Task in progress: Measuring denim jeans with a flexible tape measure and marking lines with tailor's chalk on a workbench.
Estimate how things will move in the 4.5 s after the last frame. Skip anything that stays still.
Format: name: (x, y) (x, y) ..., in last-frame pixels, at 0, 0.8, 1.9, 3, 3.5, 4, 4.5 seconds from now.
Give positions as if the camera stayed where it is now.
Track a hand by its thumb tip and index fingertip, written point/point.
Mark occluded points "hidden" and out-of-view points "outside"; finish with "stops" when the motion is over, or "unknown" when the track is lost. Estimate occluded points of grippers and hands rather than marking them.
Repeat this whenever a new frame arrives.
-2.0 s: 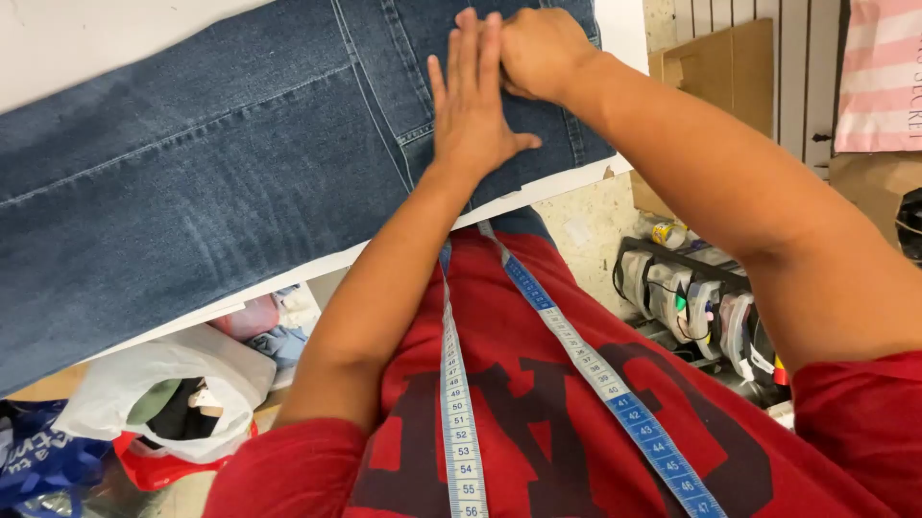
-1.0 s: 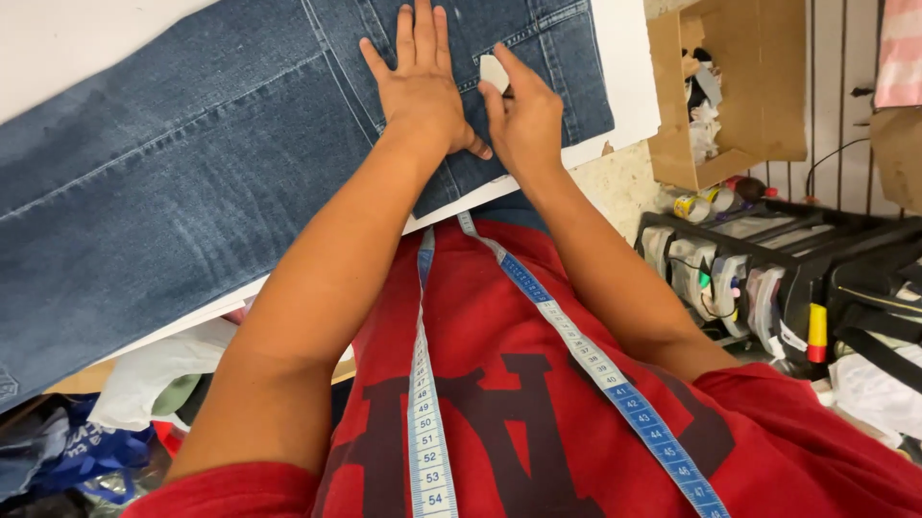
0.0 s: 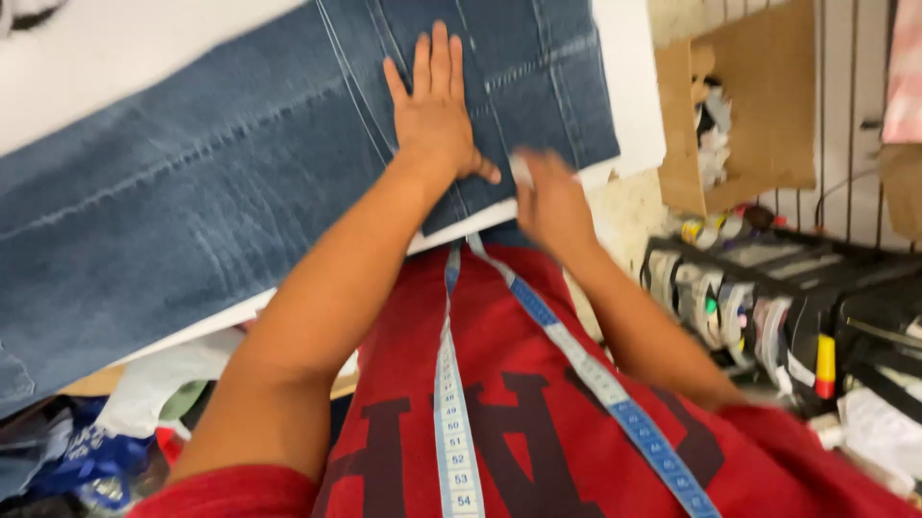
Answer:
blue denim jeans: (252, 187) (252, 187) (254, 189) (224, 197) (233, 191) stops
white tailor's chalk: (520, 170) outside hidden hidden hidden hidden hidden
left hand: (495, 184)/(455, 39) (492, 181)/(451, 44) (464, 152)/(462, 77) (473, 128)/(449, 64) (433, 166)/(423, 110) (499, 142)/(441, 22) (529, 141)/(473, 10)
right hand: (524, 186)/(517, 153) outside (521, 75)/(491, 44) (472, 100)/(438, 63) (486, 120)/(428, 49) (490, 127)/(453, 44) (503, 101)/(485, 46)

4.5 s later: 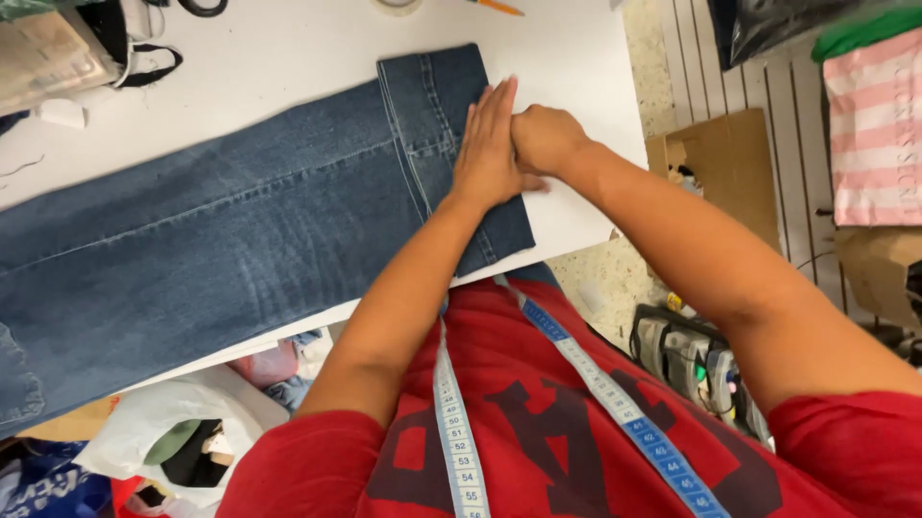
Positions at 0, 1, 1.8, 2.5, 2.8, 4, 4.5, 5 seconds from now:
white tailor's chalk: hidden hidden (521, 141) hidden hidden hidden (550, 247) (511, 96)
left hand: (547, 191)/(509, 83) (504, 203)/(483, 79) (507, 199)/(480, 77) (507, 196)/(480, 76) (505, 198)/(480, 78) stops
right hand: (525, 157)/(511, 113) (506, 267)/(505, 247) (521, 142)/(524, 131) (513, 107)/(512, 82) unknown

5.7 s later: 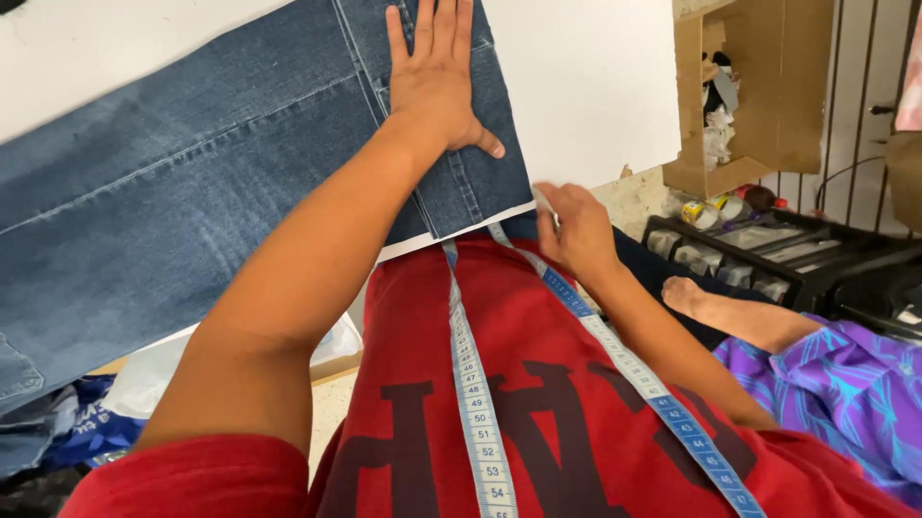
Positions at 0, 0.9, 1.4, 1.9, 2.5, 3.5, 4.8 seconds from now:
blue denim jeans: (238, 173) (238, 173) (238, 173) (238, 173) (264, 186) (305, 168) (305, 168)
white tailor's chalk: (545, 204) outside (525, 124) (677, 138) (713, 67) hidden hidden
blue and white tape measure: (464, 345) (464, 345) (464, 345) (464, 345) (464, 345) (464, 345) (480, 240)
left hand: (501, 154)/outside (495, 156)/outside (497, 156)/outside (469, 156)/(382, 68) (563, 112)/(546, 33) (183, 96)/(129, 95) (235, 191)/(261, 177)
right hand: (543, 206)/(532, 187) outside (519, 116)/(518, 118) (663, 141)/(671, 122) (721, 54)/(721, 31) (585, 72)/(553, 46) (479, 343)/(483, 320)

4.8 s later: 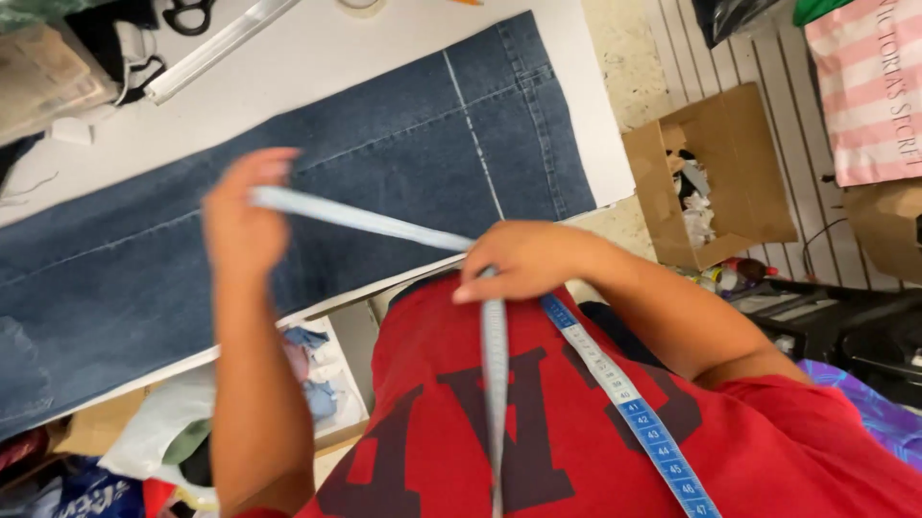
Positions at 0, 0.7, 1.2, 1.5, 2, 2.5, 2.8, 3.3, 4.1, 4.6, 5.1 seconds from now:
blue and white tape measure: (468, 248) (571, 254) (621, 233) (621, 195) (595, 161) (581, 169) (574, 174) (564, 204) (577, 212) (582, 199) (575, 199)
left hand: (274, 184)/(294, 173) (517, 221)/(521, 201) (529, 216)/(524, 212) (517, 141)/(492, 126) (530, 95)/(487, 69) (533, 93)/(483, 68) (536, 98)/(497, 63) (568, 112)/(540, 68) (571, 112)/(550, 60) (581, 106)/(547, 57) (578, 104)/(545, 55)
right hand: (460, 300)/(466, 292) (607, 232)/(565, 240) (567, 192)/(559, 181) (540, 102)/(547, 119) (485, 70)/(515, 69) (488, 63)/(512, 62) (558, 35)/(539, 29) (543, 55)/(547, 61) (562, 46)/(562, 58) (551, 39)/(552, 47) (555, 38)/(551, 46)

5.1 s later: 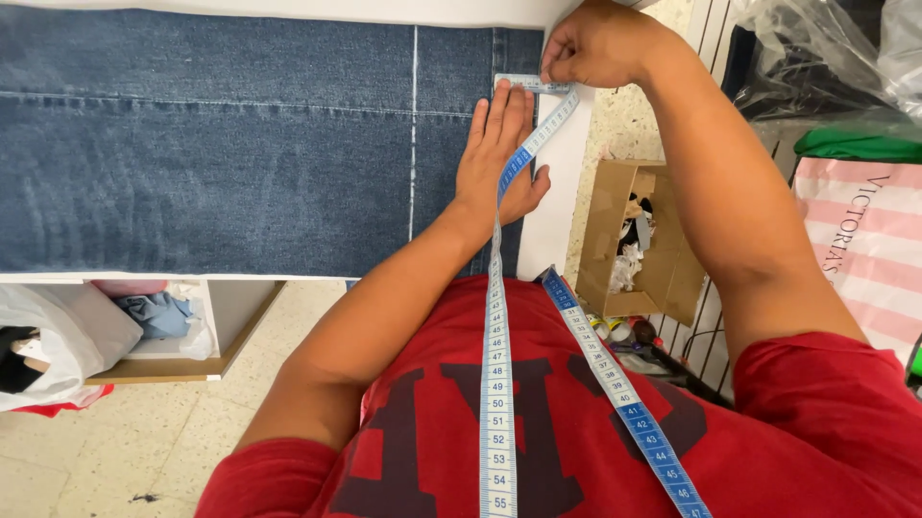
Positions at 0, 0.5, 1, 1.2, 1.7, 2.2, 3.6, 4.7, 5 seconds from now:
blue and white tape measure: (496, 266) (536, 259) (486, 266) (472, 260) (480, 256) (515, 242) (507, 256) (500, 258) (507, 251)
left hand: (544, 167)/(531, 93) (544, 171)/(523, 96) (503, 136)/(448, 75) (506, 136)/(451, 72) (509, 136)/(464, 68) (537, 185)/(531, 136) (512, 147)/(467, 83) (508, 147)/(478, 82) (508, 146)/(478, 81)
right hand: (553, 76)/(546, 80) (552, 87)/(557, 94) (479, 68)/(504, 80) (478, 68)/(497, 77) (479, 62)/(494, 72) (473, 64)/(498, 72) (479, 77)/(505, 81) (498, 37)/(502, 21) (494, 39)/(501, 25)

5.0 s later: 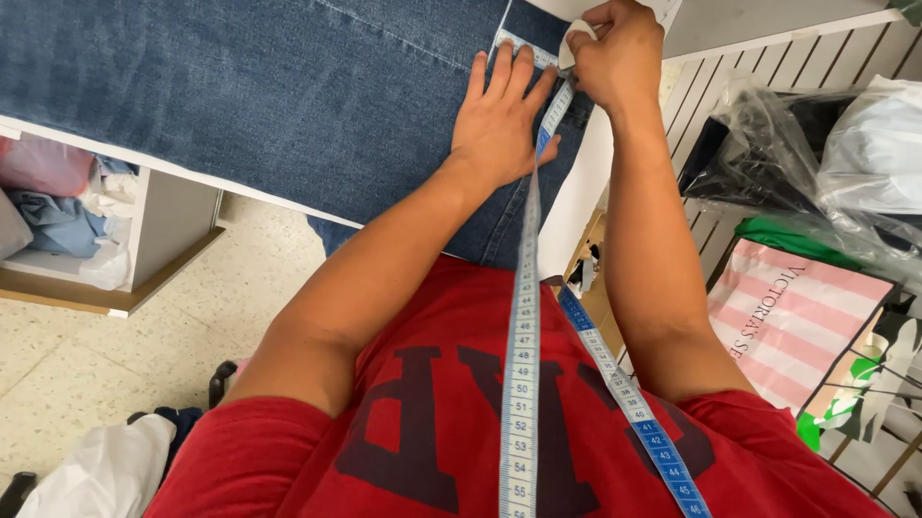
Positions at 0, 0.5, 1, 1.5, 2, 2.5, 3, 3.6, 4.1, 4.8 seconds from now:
blue denim jeans: (277, 75) (277, 75) (277, 75) (277, 75) (277, 75) (277, 75) (277, 75) (277, 75) (303, 57) (303, 64)
white tailor's chalk: (575, 40) (574, 40) (573, 40) (592, 48) (618, 99) (645, 152) (632, 176) (618, 202) (607, 254) (597, 236)
blue and white tape measure: (529, 237) (527, 232) (533, 230) (531, 236) (478, 259) (448, 257) (589, 284) (588, 294) (565, 317) (518, 294)
left hand: (556, 137)/(550, 67) (556, 138)/(550, 67) (556, 137)/(551, 66) (560, 139)/(553, 68) (578, 218)/(597, 182) (407, 292)/(403, 289) (293, 399)/(290, 403) (505, 268)/(525, 227) (480, 198)/(483, 195) (552, 241)/(533, 211)
right hand: (577, 33)/(585, 23) (575, 31)/(585, 20) (575, 32)/(586, 19) (598, 34)/(597, 23) (606, 57)/(597, 77) (636, 95)/(635, 96) (595, 127)/(594, 144) (581, 162)/(599, 161) (601, 200)/(586, 216) (622, 182)/(588, 186)

